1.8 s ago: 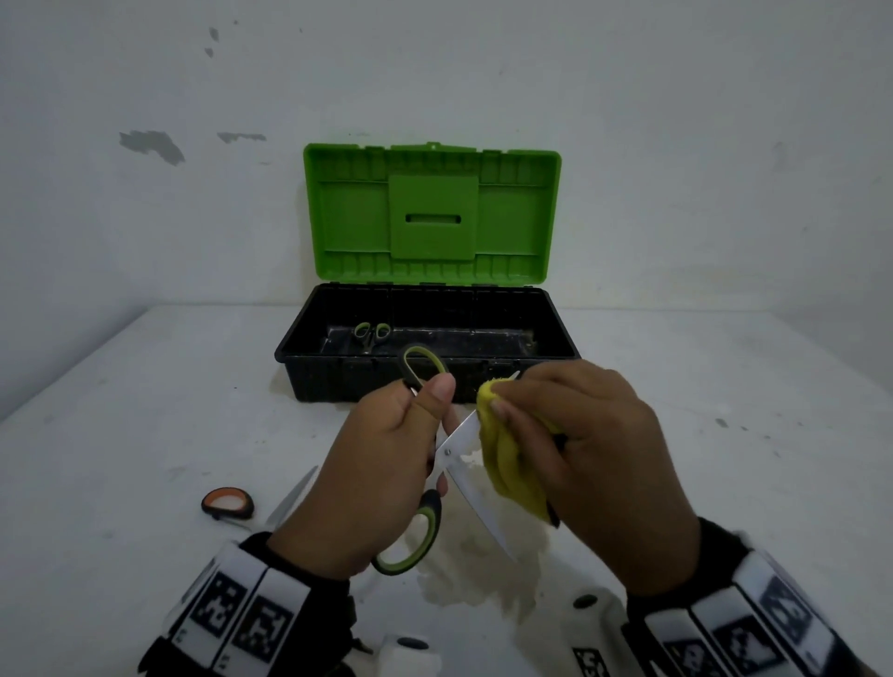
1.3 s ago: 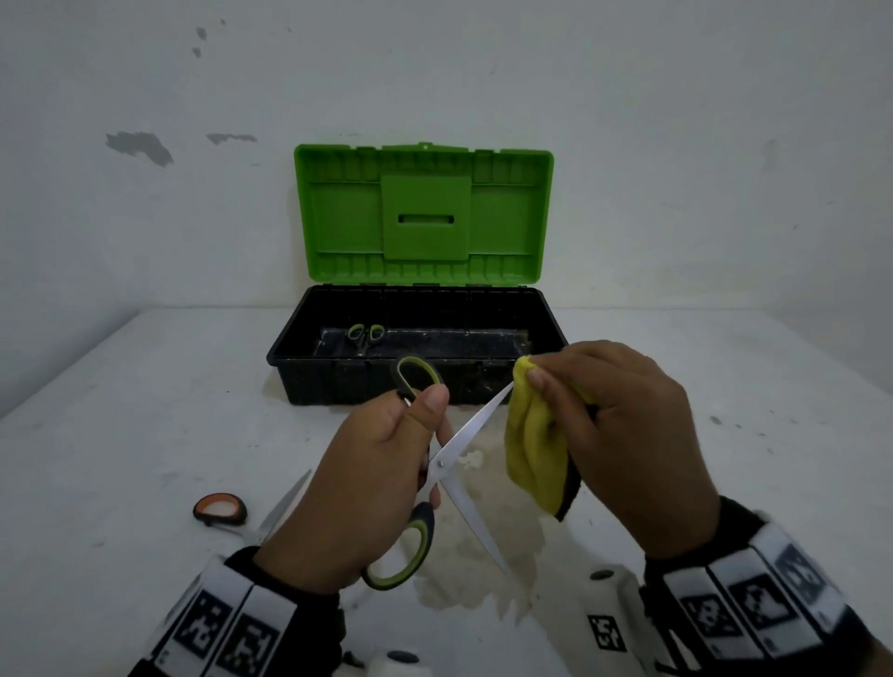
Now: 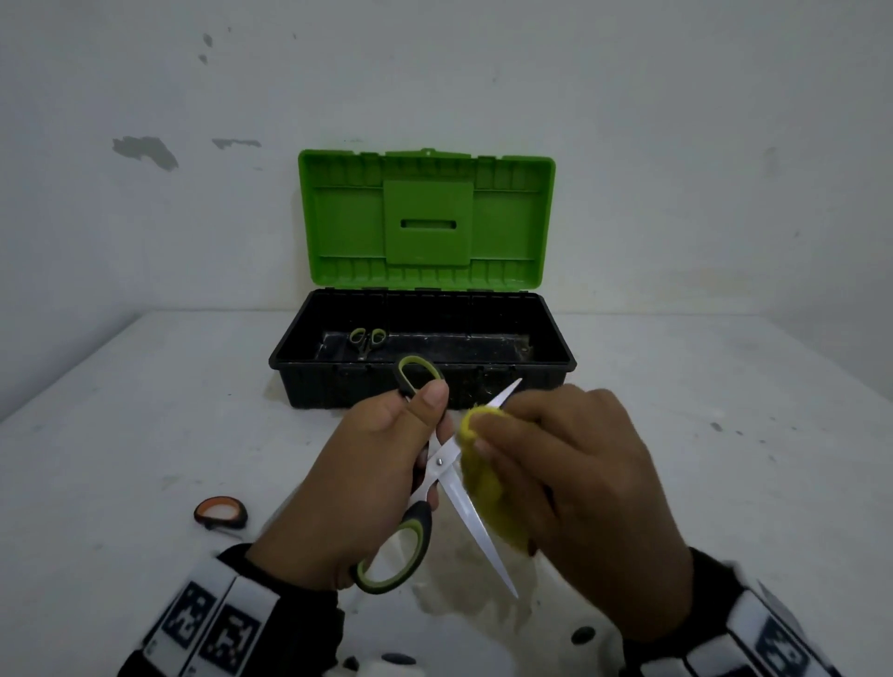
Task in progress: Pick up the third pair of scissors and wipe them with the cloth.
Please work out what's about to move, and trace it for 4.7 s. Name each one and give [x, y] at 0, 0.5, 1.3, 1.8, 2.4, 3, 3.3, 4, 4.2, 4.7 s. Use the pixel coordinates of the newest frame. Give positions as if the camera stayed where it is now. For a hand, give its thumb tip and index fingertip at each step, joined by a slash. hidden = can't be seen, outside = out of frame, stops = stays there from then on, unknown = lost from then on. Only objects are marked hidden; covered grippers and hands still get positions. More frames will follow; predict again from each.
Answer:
large scissors with black and green handles: [440, 462] [436, 469] [446, 475] [443, 464] [438, 472] [450, 461] [449, 468] [510, 413] [473, 403] [455, 362]
yellow cloth with dark edge: [491, 482] [493, 494] [533, 470] [558, 444] [483, 532] [514, 474] [561, 451] [599, 535] [581, 520] [510, 502]
left hand: [444, 379]/[458, 457] [437, 383]/[453, 466] [457, 401]/[456, 456] [446, 387]/[457, 449] [447, 385]/[425, 458] [457, 390]/[463, 452] [458, 391]/[465, 459] [499, 446]/[478, 441] [511, 418]/[465, 388] [413, 350]/[456, 369]
right hand: [492, 436]/[484, 419] [495, 434]/[486, 414] [518, 392]/[504, 390] [546, 372]/[537, 372] [464, 461]/[462, 452] [509, 416]/[501, 405] [551, 386]/[541, 382] [510, 405]/[544, 457] [532, 404]/[548, 456] [518, 393]/[499, 442]

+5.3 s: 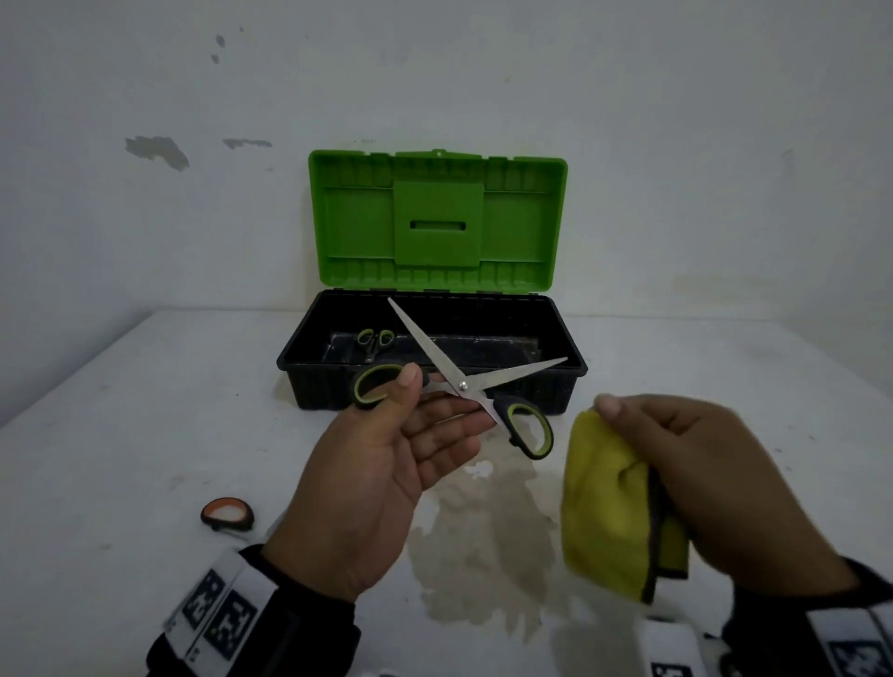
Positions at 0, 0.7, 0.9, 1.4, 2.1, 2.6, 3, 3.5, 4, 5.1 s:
large scissors with black and green handles: [463, 385] [444, 390] [461, 395] [474, 401] [479, 404] [477, 401] [468, 401] [462, 391] [452, 380] [453, 389]
yellow cloth with dark edge: [617, 505] [589, 506] [565, 439] [518, 418] [518, 422] [534, 426] [539, 456] [570, 420] [518, 438] [611, 430]
left hand: [411, 368]/[459, 377] [401, 368]/[439, 380] [415, 374]/[456, 386] [429, 393]/[463, 394] [440, 394]/[476, 400] [432, 387]/[464, 399] [425, 385]/[455, 401] [418, 380]/[443, 385] [400, 368]/[432, 365] [403, 374]/[438, 373]
right hand: [605, 405]/[587, 430] [559, 415]/[560, 415] [543, 383]/[549, 366] [508, 404]/[503, 392] [513, 412]/[508, 402] [534, 400]/[524, 386] [535, 405]/[525, 390] [566, 372]/[553, 364] [508, 370]/[498, 362] [618, 351]/[618, 362]

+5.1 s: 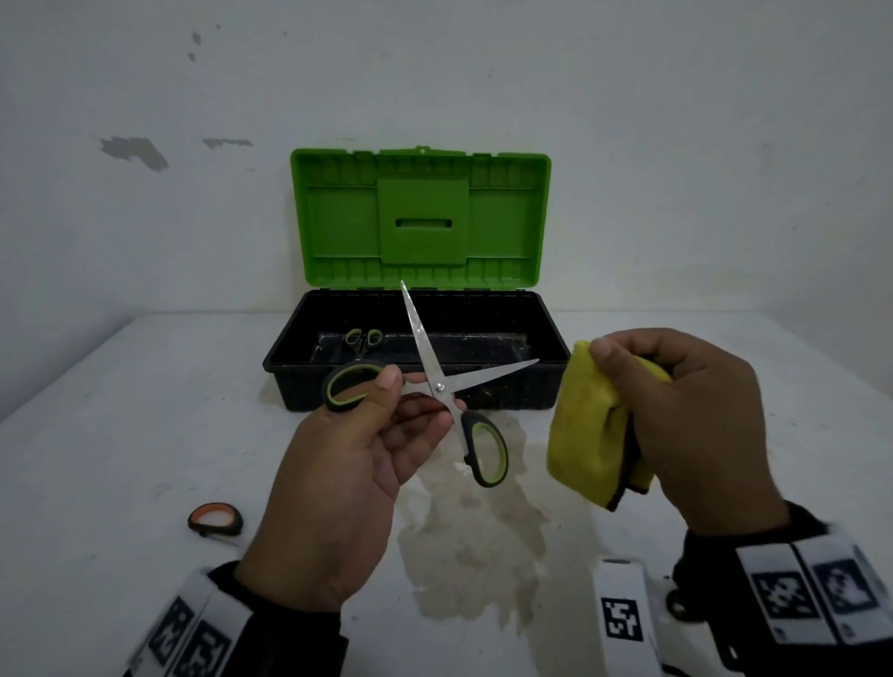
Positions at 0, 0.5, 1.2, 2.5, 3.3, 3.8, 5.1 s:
large scissors with black and green handles: [440, 387] [461, 395] [468, 400] [439, 395] [426, 393] [440, 418] [447, 416]
yellow cloth with dark edge: [597, 423] [522, 454] [570, 447] [566, 444] [486, 543] [495, 457] [491, 460]
left hand: [388, 373]/[424, 371] [417, 387]/[451, 391] [432, 389]/[466, 392] [403, 375]/[426, 385] [383, 364]/[420, 385] [417, 366]/[447, 395] [421, 368]/[438, 413]
right hand: [603, 344]/[602, 355] [497, 377]/[498, 379] [547, 372]/[551, 382] [556, 371]/[557, 379] [445, 454]/[443, 467] [464, 393]/[461, 391] [484, 375]/[486, 385]

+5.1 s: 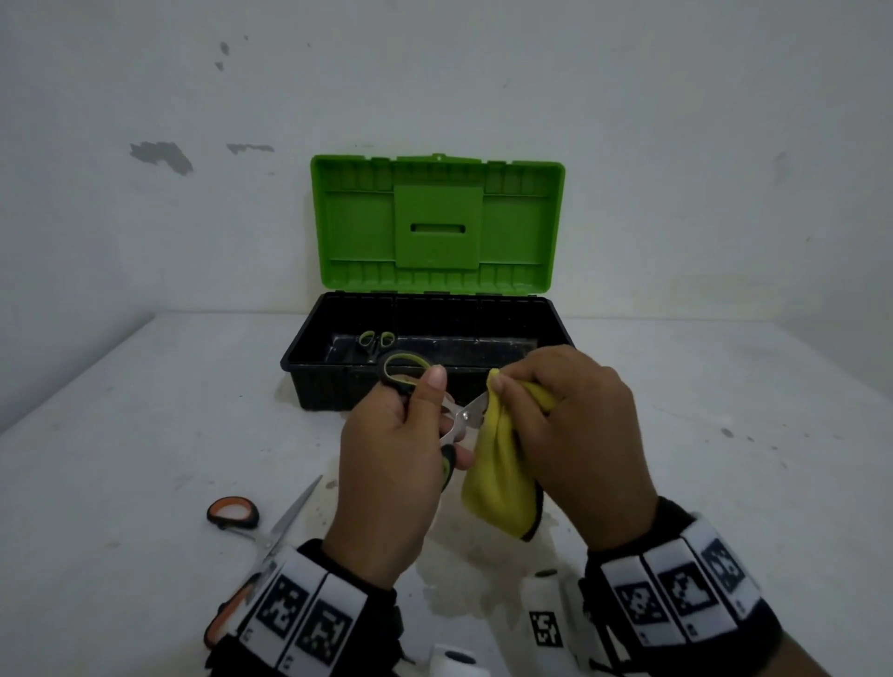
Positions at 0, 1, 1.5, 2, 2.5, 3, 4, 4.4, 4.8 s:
large scissors with black and green handles: [462, 416] [447, 427] [438, 425] [443, 428] [438, 432] [442, 438] [440, 440] [443, 438] [449, 446]
yellow cloth with dark edge: [504, 461] [546, 424] [476, 426] [491, 418] [548, 428] [505, 473] [549, 444] [500, 469] [539, 462]
left hand: [437, 369]/[453, 413] [414, 378]/[434, 421] [399, 382]/[424, 413] [394, 379]/[419, 411] [394, 376]/[416, 425] [406, 375]/[424, 430] [406, 384]/[421, 430] [433, 382]/[440, 418] [426, 389]/[433, 434]
right hand: [498, 378]/[500, 387] [531, 363]/[537, 350] [461, 441]/[459, 409] [492, 419]/[479, 401] [535, 387]/[522, 377] [479, 445]/[463, 426] [545, 400]/[522, 389] [471, 422]/[451, 411] [517, 412]/[500, 403]

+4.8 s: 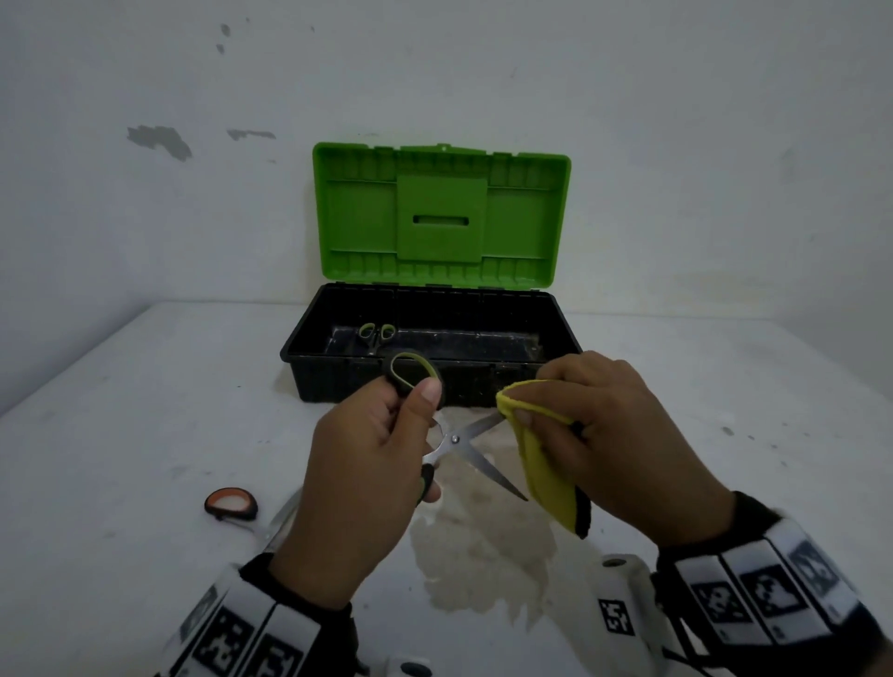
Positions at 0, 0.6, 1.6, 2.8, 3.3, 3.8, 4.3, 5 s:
large scissors with black and green handles: [453, 440] [454, 426] [424, 408] [437, 414] [439, 424] [432, 424] [409, 501] [415, 458]
yellow cloth with dark edge: [544, 458] [521, 450] [474, 415] [482, 465] [492, 484] [535, 512] [591, 418] [462, 479]
left hand: [432, 382]/[437, 428] [421, 371]/[433, 416] [373, 360]/[401, 399] [406, 366]/[429, 381] [395, 373]/[421, 414] [387, 370]/[413, 417] [422, 424]/[414, 468] [414, 391]/[411, 431]
right hand: [523, 407]/[505, 397] [498, 410]/[476, 393] [465, 417]/[467, 398] [452, 416]/[449, 433] [461, 433]/[455, 452] [500, 460]/[501, 480] [576, 375]/[563, 391] [427, 461]/[411, 454]

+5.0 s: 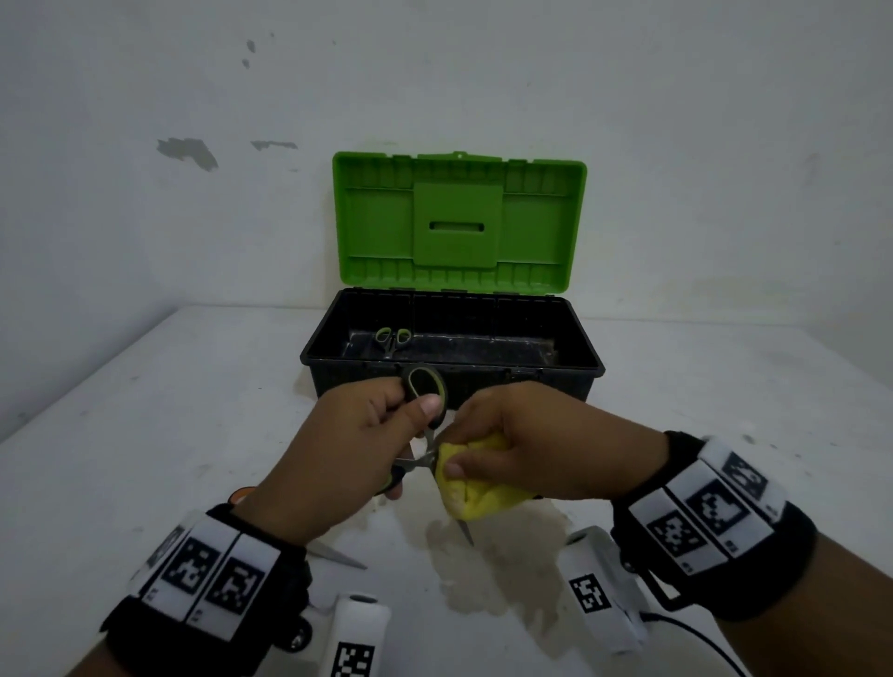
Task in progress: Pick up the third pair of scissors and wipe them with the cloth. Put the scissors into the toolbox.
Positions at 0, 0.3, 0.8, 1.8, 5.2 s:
large scissors with black and green handles: [433, 459] [435, 459] [429, 451] [421, 390] hidden
yellow cloth with dark edge: [479, 482] [480, 484] [493, 474] [613, 500] [647, 499]
left hand: [431, 393]/[428, 433] [430, 398]/[421, 434] [417, 385]/[413, 424] [377, 360]/[398, 374] unknown
right hand: [444, 463]/[428, 456] [445, 463]/[445, 467] [460, 452]/[460, 461] [579, 471]/[572, 435] unknown

